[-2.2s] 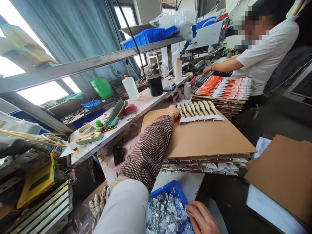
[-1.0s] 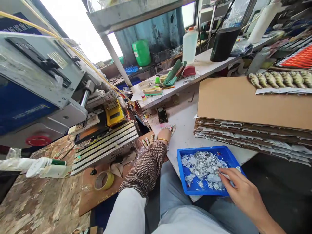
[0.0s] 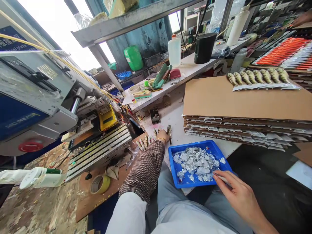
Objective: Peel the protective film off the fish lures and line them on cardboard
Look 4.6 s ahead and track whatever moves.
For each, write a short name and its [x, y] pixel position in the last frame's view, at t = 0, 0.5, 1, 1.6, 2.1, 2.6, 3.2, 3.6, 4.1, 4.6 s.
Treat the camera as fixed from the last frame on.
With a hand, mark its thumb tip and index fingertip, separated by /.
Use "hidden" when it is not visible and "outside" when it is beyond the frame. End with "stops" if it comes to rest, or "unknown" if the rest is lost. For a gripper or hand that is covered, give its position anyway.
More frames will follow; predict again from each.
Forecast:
striped yellow-green fish lure: [165, 132] [164, 134] [198, 163] [202, 167] [203, 172] [202, 170] [200, 169] [200, 169] [198, 167] [197, 168]
small pale-handled knife: [223, 179] [225, 176] hidden hidden hidden hidden hidden hidden [213, 183] [211, 181]
left hand: [170, 134]/[167, 133] [170, 131]/[169, 137] [199, 162]/[203, 166] [203, 170]/[204, 174] [205, 175]/[203, 179] [204, 173]/[205, 177] [204, 168]/[204, 170] [204, 169]/[204, 170] [201, 169]/[200, 166] [201, 172]/[200, 168]
right hand: [217, 178]/[213, 176] [220, 174]/[217, 172] [209, 170]/[206, 170] [210, 174]/[211, 185] [211, 178]/[217, 192] [208, 179]/[210, 190] [203, 182]/[210, 188] [202, 182]/[210, 189] [199, 180]/[209, 188] [196, 179]/[207, 188]

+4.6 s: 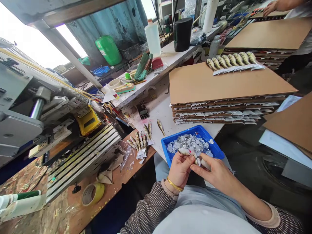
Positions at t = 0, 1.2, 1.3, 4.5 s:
striped yellow-green fish lure: [191, 154] [185, 150] [185, 150] [207, 63]
small pale-handled knife: [205, 163] [206, 158] [205, 158] [233, 165]
left hand: [195, 156]/[193, 153] [187, 151]/[185, 149] [187, 150]/[185, 149] [157, 129]/[154, 127]
right hand: [191, 165]/[202, 170] [194, 160]/[197, 154] [193, 159]/[195, 152] [219, 162]/[219, 157]

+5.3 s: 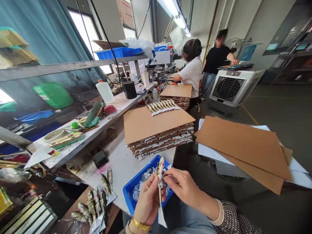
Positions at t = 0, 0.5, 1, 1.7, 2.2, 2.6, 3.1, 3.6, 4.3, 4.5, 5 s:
striped yellow-green fish lure: [160, 175] [164, 180] [165, 180] [167, 179] [168, 178] [168, 177] [168, 178] [169, 180] [168, 179] [165, 178] [157, 177]
left hand: [160, 176]/[162, 176] [163, 180]/[167, 183] [166, 182]/[169, 184] [168, 181]/[170, 183] [170, 179]/[171, 184] [170, 178]/[171, 183] [171, 180]/[170, 177] [172, 183]/[171, 181] [171, 181]/[170, 179] [168, 180]/[167, 177] [160, 178]/[159, 177]
right hand: [166, 176]/[166, 181] [169, 183]/[172, 189] [172, 184]/[175, 191] [173, 185]/[178, 195] [170, 196]/[179, 197] [172, 192]/[179, 197] [170, 191]/[180, 194] [170, 193]/[183, 194] [171, 195]/[185, 197] [170, 191]/[184, 194] [166, 183]/[165, 188]

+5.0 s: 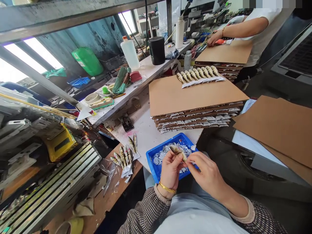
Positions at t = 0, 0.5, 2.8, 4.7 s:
striped yellow-green fish lure: [180, 154] [168, 145] [176, 79] [176, 79]
striped yellow-green fish lure: [132, 144] [132, 144] [132, 144] [136, 136]
left hand: [184, 155]/[181, 153] [168, 143]/[166, 144] [126, 147]/[128, 146] [138, 136]/[136, 136]
right hand: [189, 161]/[188, 166] [199, 150]/[201, 151] [184, 152]/[180, 152] [199, 160]/[200, 164]

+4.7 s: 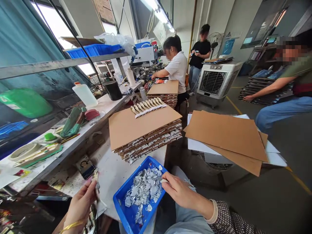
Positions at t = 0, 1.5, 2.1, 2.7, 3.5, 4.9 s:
striped yellow-green fish lure: [96, 184] [150, 194] [150, 193] [151, 194] [150, 196] [130, 194]
small pale-handled knife: hidden hidden hidden [166, 202] hidden [170, 178]
left hand: [99, 182]/[98, 182] [148, 199]/[150, 203] [149, 195]/[153, 197] [149, 196]/[151, 190] [148, 199]/[149, 195] [128, 192]/[128, 190]
right hand: [163, 182]/[165, 186] [157, 201]/[165, 209] [155, 210]/[164, 209] [156, 209]/[165, 207] [150, 211]/[167, 205] [161, 181]/[164, 183]

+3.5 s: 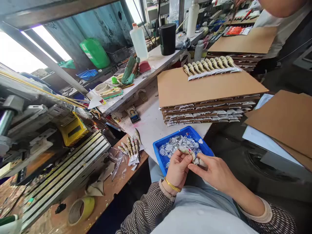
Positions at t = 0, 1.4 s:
striped yellow-green fish lure: [190, 154] [171, 144]
left hand: [193, 156]/[190, 153] [171, 142]/[169, 141]
right hand: [188, 165]/[205, 169] [204, 148]/[205, 151]

